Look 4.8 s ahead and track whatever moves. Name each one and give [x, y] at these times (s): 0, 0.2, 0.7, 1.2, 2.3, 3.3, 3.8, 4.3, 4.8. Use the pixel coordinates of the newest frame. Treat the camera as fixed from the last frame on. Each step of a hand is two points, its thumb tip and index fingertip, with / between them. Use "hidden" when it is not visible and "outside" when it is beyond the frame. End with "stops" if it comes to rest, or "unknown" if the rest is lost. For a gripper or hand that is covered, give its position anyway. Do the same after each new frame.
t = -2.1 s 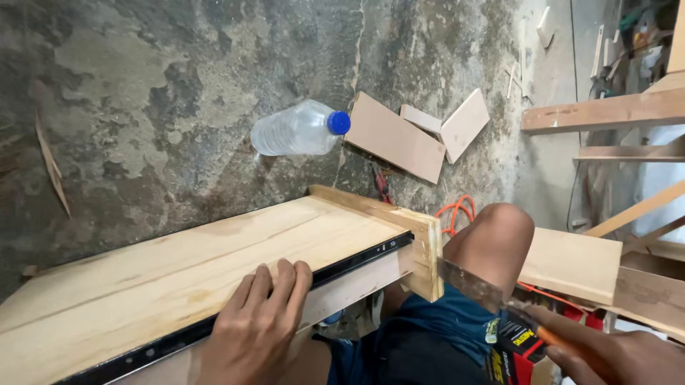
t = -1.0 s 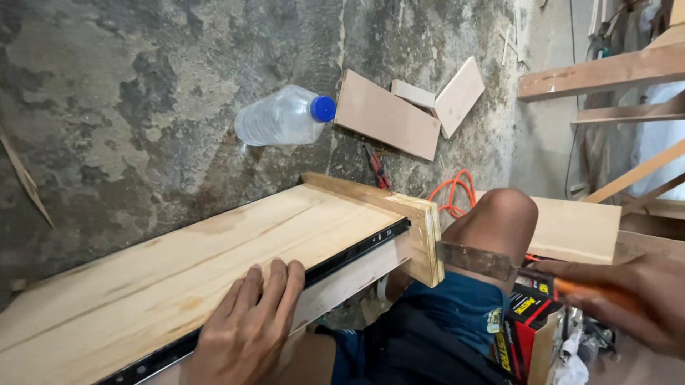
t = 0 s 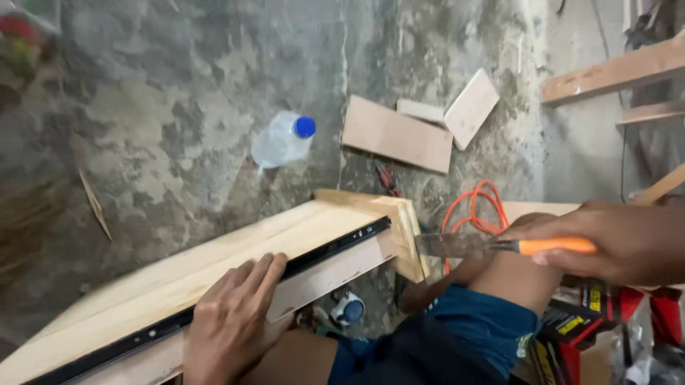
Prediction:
putty knife with orange handle: [501, 246] [494, 277] [494, 275] [495, 264] [489, 255] [483, 232] [496, 228] [478, 242] [493, 234]
left hand: [293, 309]/[282, 255] [292, 309]/[280, 255] [291, 321]/[280, 266] [293, 317]/[283, 265] [273, 298]/[280, 260] [276, 288]/[282, 259] [289, 308]/[285, 257] [262, 285]/[272, 256] [268, 311]/[277, 258]
right hand: [538, 255]/[504, 239] [553, 312]/[518, 289] [528, 315]/[501, 271] [534, 301]/[504, 259] [537, 292]/[507, 253] [522, 252]/[489, 231] [537, 247]/[512, 227] [518, 268]/[487, 237] [541, 257]/[514, 227]

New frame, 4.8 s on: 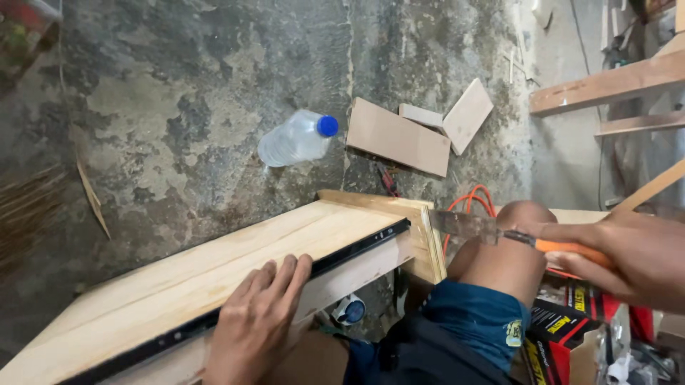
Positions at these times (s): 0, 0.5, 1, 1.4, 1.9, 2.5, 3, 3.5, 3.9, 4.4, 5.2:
putty knife with orange handle: [512, 235] [529, 301] [523, 292] [515, 289] [508, 280] [513, 279] [519, 291] [516, 307] [510, 303] stops
left hand: [294, 311]/[306, 256] [309, 316]/[307, 262] [317, 316]/[311, 262] [313, 310]/[312, 258] [327, 310]/[312, 253] [298, 288]/[307, 250] [318, 306]/[313, 251] stops
right hand: [561, 257]/[533, 229] [572, 328]/[529, 286] [571, 337]/[534, 288] [560, 329]/[525, 291] [544, 316]/[527, 316] [562, 311]/[524, 270] [573, 341]/[533, 296] [559, 360]/[533, 310] [553, 354]/[527, 309] [550, 360]/[522, 307] [546, 361]/[521, 310]

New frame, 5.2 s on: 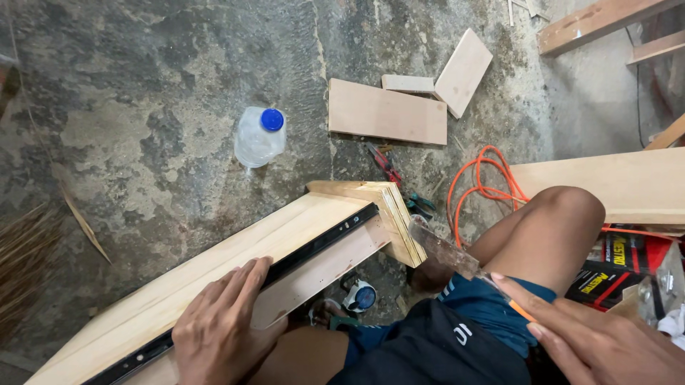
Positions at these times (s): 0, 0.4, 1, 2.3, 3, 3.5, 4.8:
putty knife with orange handle: [487, 278] [486, 281] [485, 270] [494, 217] [472, 263] [488, 245] [471, 239]
right hand: [535, 335]/[503, 283] [539, 339]/[503, 286] [539, 325]/[497, 266] [545, 230]/[514, 222] [502, 328]/[469, 268] [537, 273]/[508, 257] [522, 285]/[483, 236]

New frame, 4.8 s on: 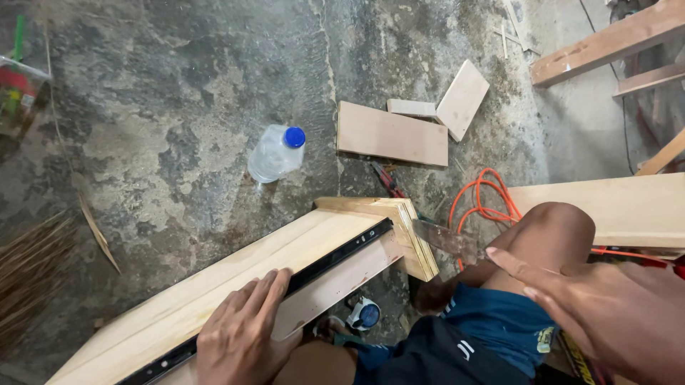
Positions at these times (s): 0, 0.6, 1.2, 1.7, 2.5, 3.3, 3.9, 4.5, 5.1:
putty knife with orange handle: [484, 255] [493, 264] [486, 254] [478, 247] [492, 237] [538, 230] [504, 249] [499, 258] [494, 254]
left hand: [300, 329]/[286, 271] [303, 325]/[288, 270] [312, 317]/[285, 267] [306, 317]/[287, 265] [301, 326]/[285, 270] [295, 331]/[286, 276] [300, 335]/[288, 277] [301, 332]/[289, 276] [314, 319]/[286, 267]
right hand: [534, 299]/[495, 252] [541, 303]/[501, 265] [526, 287]/[499, 267] [527, 282]/[505, 273] [522, 255]/[478, 235] [599, 280]/[586, 245] [561, 278]/[530, 248] [557, 292]/[529, 258] [549, 289]/[519, 256]

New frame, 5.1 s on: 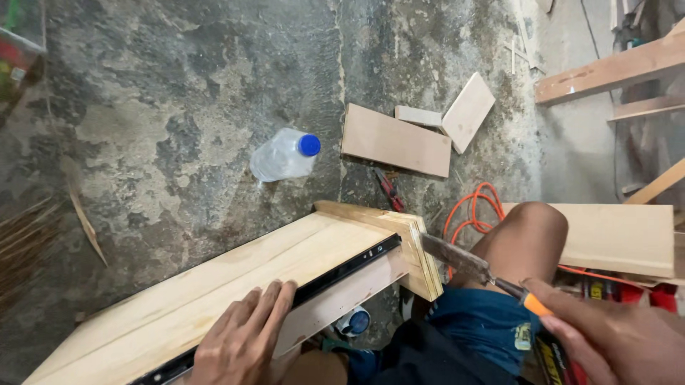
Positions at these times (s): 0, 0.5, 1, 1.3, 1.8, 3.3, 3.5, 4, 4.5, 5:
putty knife with orange handle: [501, 284] [500, 272] [497, 269] [504, 270] [508, 251] [506, 330] [504, 328] [501, 309] [501, 300] [483, 304]
left hand: [314, 338]/[289, 282] [314, 341]/[289, 282] [309, 338]/[288, 284] [304, 339]/[286, 283] [303, 346]/[289, 286] [299, 347]/[295, 292] [305, 345]/[295, 290] [311, 340]/[293, 285] [302, 351]/[291, 291] [303, 347]/[293, 288]
right hand: [555, 326]/[526, 289] [545, 303]/[523, 267] [538, 294]/[515, 273] [554, 296]/[528, 268] [548, 263]/[529, 260] [557, 381]/[527, 333] [555, 374]/[528, 347] [546, 345]/[521, 311] [547, 335]/[515, 313] [514, 329]/[532, 342]

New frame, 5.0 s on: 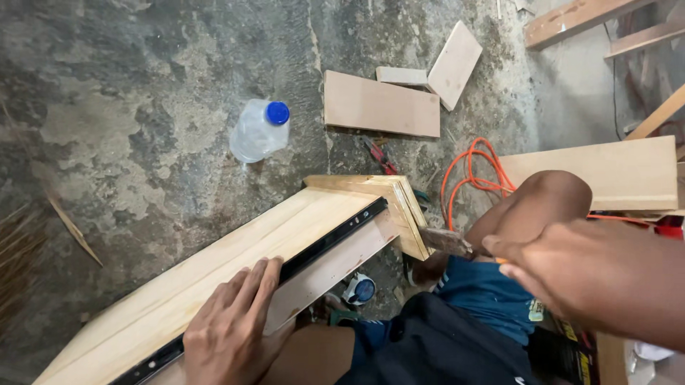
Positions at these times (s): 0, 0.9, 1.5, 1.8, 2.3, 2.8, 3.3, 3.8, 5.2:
putty knife with orange handle: [473, 251] [484, 263] [480, 282] [485, 260] [483, 289] [582, 184] [501, 258] [494, 260] [472, 234]
left hand: [296, 313]/[277, 257] [285, 313]/[272, 257] [284, 313]/[272, 261] [288, 320]/[273, 263] [285, 318]/[273, 262] [283, 323]/[271, 265] [291, 324]/[274, 269] [291, 322]/[274, 268] [293, 327]/[269, 269]
right hand: [504, 271]/[524, 283] [535, 314]/[495, 264] [522, 330]/[495, 278] [548, 295]/[513, 261] [539, 334]/[511, 292] [641, 252]/[616, 211] [561, 304]/[524, 255] [554, 299]/[515, 252] [523, 253]/[487, 219]

